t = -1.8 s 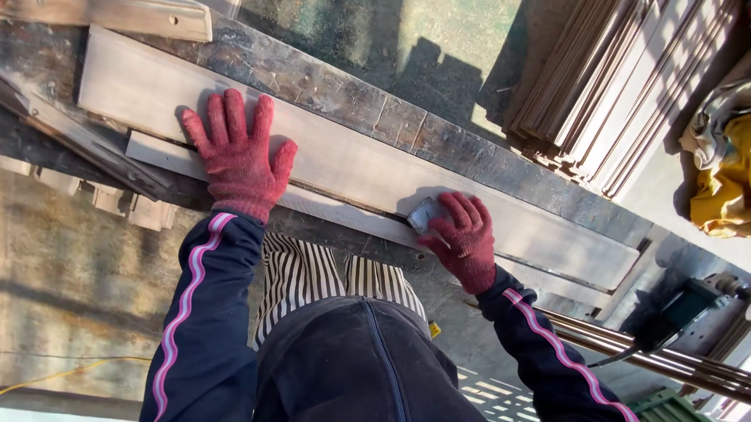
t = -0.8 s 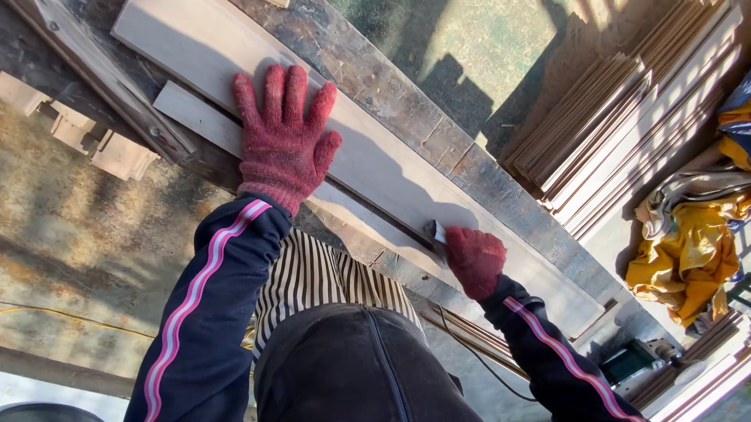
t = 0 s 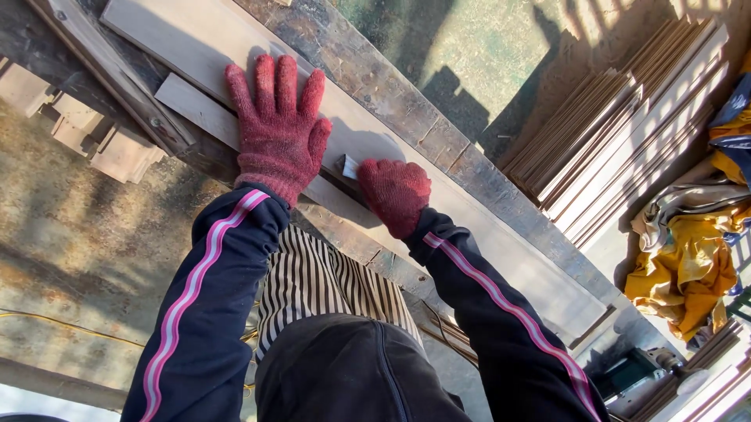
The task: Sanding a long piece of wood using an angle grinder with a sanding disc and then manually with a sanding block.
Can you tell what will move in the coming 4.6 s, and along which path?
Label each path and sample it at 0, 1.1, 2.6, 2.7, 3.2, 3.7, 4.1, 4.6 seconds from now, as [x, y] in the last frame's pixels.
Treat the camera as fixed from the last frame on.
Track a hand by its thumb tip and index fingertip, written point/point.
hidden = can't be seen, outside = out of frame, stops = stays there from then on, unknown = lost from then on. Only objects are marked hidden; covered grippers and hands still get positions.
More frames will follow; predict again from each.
small grey sanding block: [351, 168] [395, 203] [363, 156] [416, 195] [430, 223] [462, 246] [439, 200] [378, 142]
left hand: [326, 123]/[316, 69] [322, 124]/[312, 68] [353, 126]/[359, 82] [351, 127]/[353, 73] [344, 118]/[363, 70] [340, 113]/[360, 65] [340, 110]/[363, 63] [342, 111]/[364, 69]
right hand: [370, 185]/[378, 182] [401, 208]/[408, 206] [367, 162]/[371, 177] [416, 198]/[415, 216] [427, 227]/[423, 242] [462, 243]/[458, 267] [435, 196]/[432, 216] [374, 157]/[382, 156]

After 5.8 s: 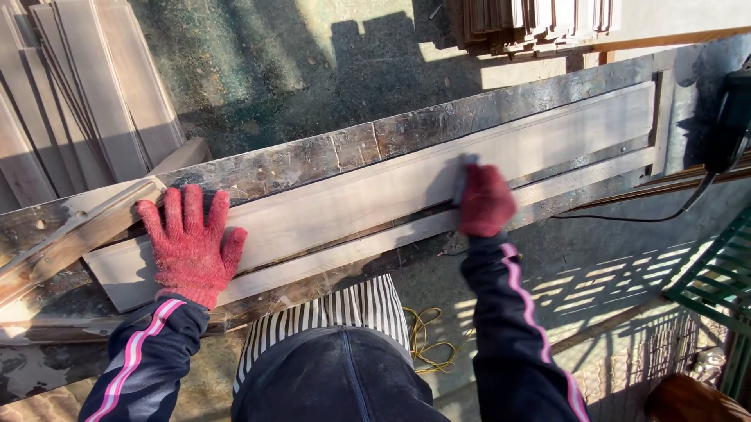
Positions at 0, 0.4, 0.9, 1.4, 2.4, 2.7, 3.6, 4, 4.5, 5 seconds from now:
small grey sanding block: [466, 171] [289, 218] [358, 167] [430, 157] [351, 230] [314, 243] [388, 207] [401, 206] [381, 207] [340, 224]
left hand: [242, 229]/[222, 193] [242, 228]/[221, 192] [231, 225]/[212, 193] [219, 223]/[200, 191] [209, 250]/[182, 215] [208, 250]/[180, 213] [211, 247]/[184, 210] [213, 249]/[184, 210] [212, 245]/[185, 211] [211, 241]/[187, 211]
right hand: [476, 176]/[479, 173] [300, 219]/[305, 228] [355, 166]/[362, 184] [431, 152]/[448, 168] [363, 231]/[356, 223] [328, 241]/[324, 233] [388, 214]/[389, 206] [415, 209]/[409, 204] [384, 214]/[397, 204] [345, 229]/[353, 222]

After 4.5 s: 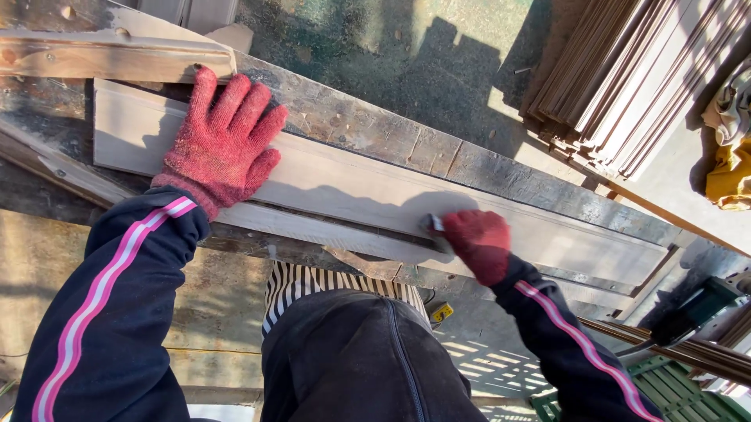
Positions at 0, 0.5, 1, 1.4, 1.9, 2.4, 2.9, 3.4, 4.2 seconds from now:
small grey sanding block: [437, 223] [393, 213] [367, 202] [326, 201] [368, 216] [462, 229] [495, 208] [495, 223] [453, 211]
left hand: [276, 155]/[277, 104] [281, 151]/[283, 107] [271, 151]/[275, 101] [274, 153]/[277, 102] [266, 151]/[269, 110] [263, 135]/[268, 88] [267, 120]/[275, 71] [274, 114]/[279, 61] [266, 115]/[273, 60]
right hand: [436, 230]/[453, 229] [394, 221]/[407, 219] [368, 211]/[380, 210] [325, 210]/[345, 211] [357, 221]/[381, 232] [459, 218]/[487, 231] [478, 211]/[485, 215] [474, 219]/[486, 228] [437, 218]/[450, 222]

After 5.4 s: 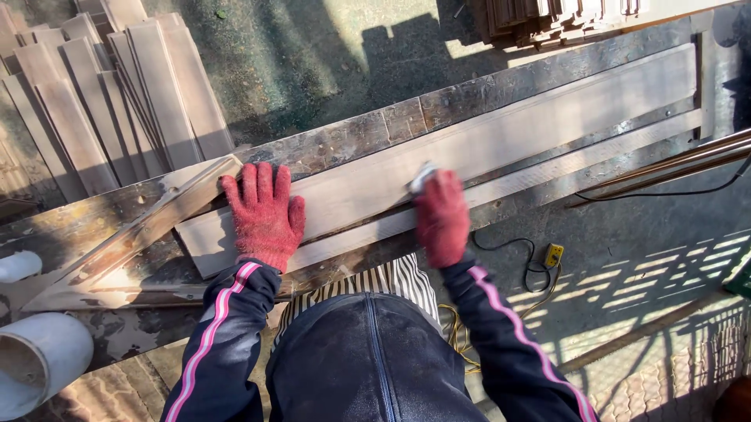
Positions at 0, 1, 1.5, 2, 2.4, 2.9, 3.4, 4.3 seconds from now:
small grey sanding block: [424, 178] [430, 136] [562, 108] [551, 100] [494, 153] [519, 147] [614, 96] [664, 80]
left hand: [300, 200]/[282, 170] [301, 197]/[285, 166] [300, 200]/[286, 166] [420, 163]/[397, 144] [429, 164]/[409, 145] [432, 164]/[405, 143] [435, 165]/[409, 144] [445, 165]/[422, 140]
right hand: [415, 196]/[422, 180] [422, 157]/[425, 143] [550, 127]/[561, 111] [540, 125]/[547, 106] [488, 183]/[493, 154] [509, 171]/[513, 149] [597, 110]/[600, 98] [649, 90]/[656, 86]

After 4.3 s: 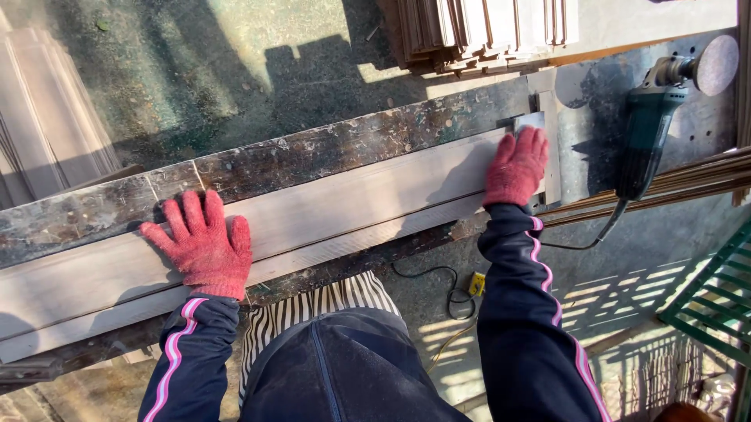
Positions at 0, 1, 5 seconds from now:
small grey sanding block: [529, 124] [423, 153] hidden
left hand: [244, 222]/[211, 194] [240, 219]/[207, 192] [56, 229]/[41, 241]
right hand: [509, 136]/[527, 128] [408, 177]/[433, 154] unknown

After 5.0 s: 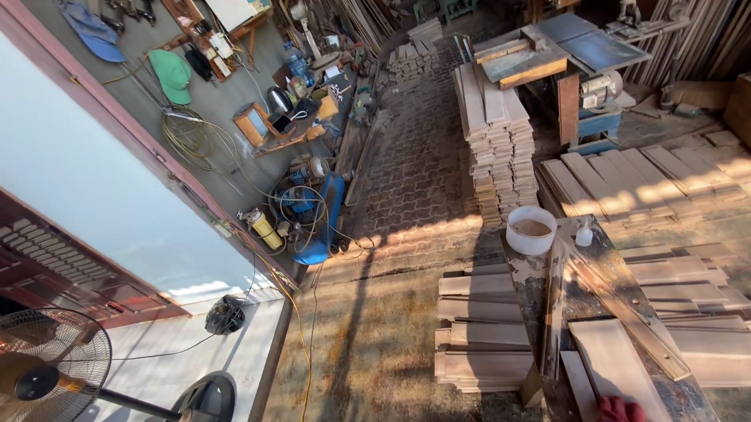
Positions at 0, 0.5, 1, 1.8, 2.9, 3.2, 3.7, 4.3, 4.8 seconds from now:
left hand: [636, 386]/[606, 355] outside/[634, 418] outside/[597, 403] [607, 418]/[627, 369] [596, 408]/[611, 361] [596, 410]/[609, 359] [597, 408]/[611, 360] outside/[625, 371] [608, 415]/[623, 369]

